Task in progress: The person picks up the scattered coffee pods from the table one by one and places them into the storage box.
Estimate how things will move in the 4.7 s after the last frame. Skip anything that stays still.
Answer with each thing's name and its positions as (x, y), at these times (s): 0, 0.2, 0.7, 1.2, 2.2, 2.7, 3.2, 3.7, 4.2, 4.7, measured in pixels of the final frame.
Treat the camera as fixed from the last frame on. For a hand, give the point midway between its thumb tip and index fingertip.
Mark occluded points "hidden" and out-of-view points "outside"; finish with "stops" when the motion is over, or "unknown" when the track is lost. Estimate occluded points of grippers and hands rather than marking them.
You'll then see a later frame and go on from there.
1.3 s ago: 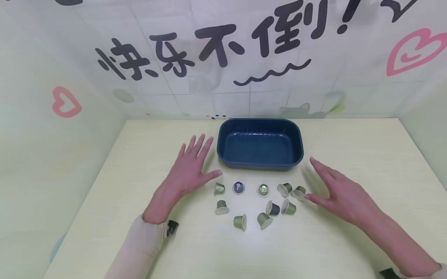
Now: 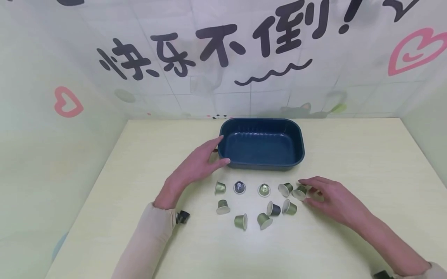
green coffee pod: (300, 192) (300, 192) (300, 193) (299, 193) (299, 187) (297, 183) (298, 178) (294, 169) (290, 157) (287, 149)
right hand: (296, 191) (296, 192) (294, 194) (294, 193) (294, 189) (292, 183) (292, 178) (287, 169) (281, 158) (278, 151)

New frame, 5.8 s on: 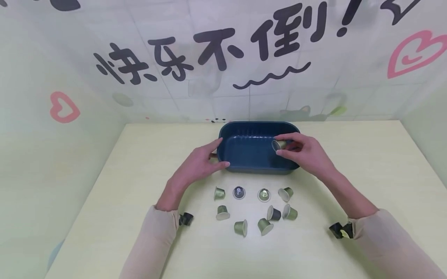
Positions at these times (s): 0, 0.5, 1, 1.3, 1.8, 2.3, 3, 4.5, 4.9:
green coffee pod: (279, 145) (275, 143) (273, 141) (271, 139) (269, 138) (265, 139) (262, 141) (258, 147) (258, 147)
right hand: (269, 146) (266, 144) (265, 142) (262, 140) (260, 139) (256, 140) (253, 143) (250, 147) (250, 146)

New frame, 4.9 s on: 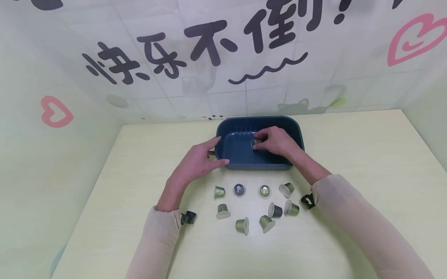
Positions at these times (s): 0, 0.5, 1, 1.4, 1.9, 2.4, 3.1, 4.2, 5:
right hand: (248, 142) (249, 140) (248, 138) (244, 143) (251, 147) (254, 151) (263, 156) (279, 170) (278, 183)

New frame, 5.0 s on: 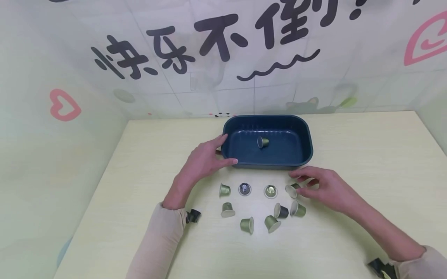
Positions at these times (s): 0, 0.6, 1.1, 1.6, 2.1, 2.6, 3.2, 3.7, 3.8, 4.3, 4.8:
green coffee pod: (293, 190) (293, 189) (292, 189) (293, 188) (295, 183) (294, 181) (291, 173) (287, 162) (286, 159) (280, 148) (277, 140)
right hand: (286, 183) (287, 189) (287, 190) (288, 190) (289, 184) (287, 180) (285, 173) (280, 162) (278, 160) (272, 149) (270, 142)

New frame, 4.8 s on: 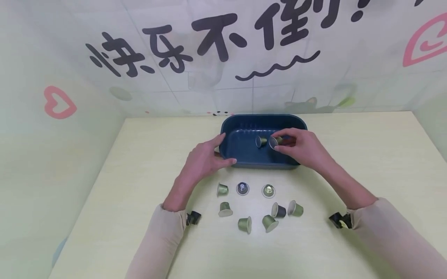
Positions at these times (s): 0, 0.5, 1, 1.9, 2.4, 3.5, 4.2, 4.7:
green coffee pod: (261, 141) (261, 141) (261, 141) (261, 141) (258, 138) (263, 132) stops
green coffee pod: (275, 142) (272, 140) (268, 145) (265, 146) (264, 149) stops
right hand: (268, 143) (264, 140) (260, 143) (256, 146) (255, 148) (254, 146) (263, 140) (268, 141)

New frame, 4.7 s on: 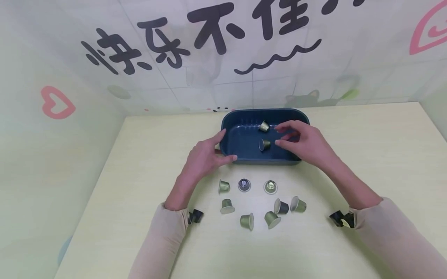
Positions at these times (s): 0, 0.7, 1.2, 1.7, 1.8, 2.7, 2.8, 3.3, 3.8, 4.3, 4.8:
green coffee pod: (298, 205) (298, 205) (298, 205) (298, 205) (298, 205) (298, 205) (298, 205) (298, 201) (298, 201) (299, 189) (301, 181)
right hand: (270, 136) (277, 147) (287, 153) (291, 170) (291, 172) (286, 195) (285, 196) (285, 200) (286, 200) (289, 188) (288, 181)

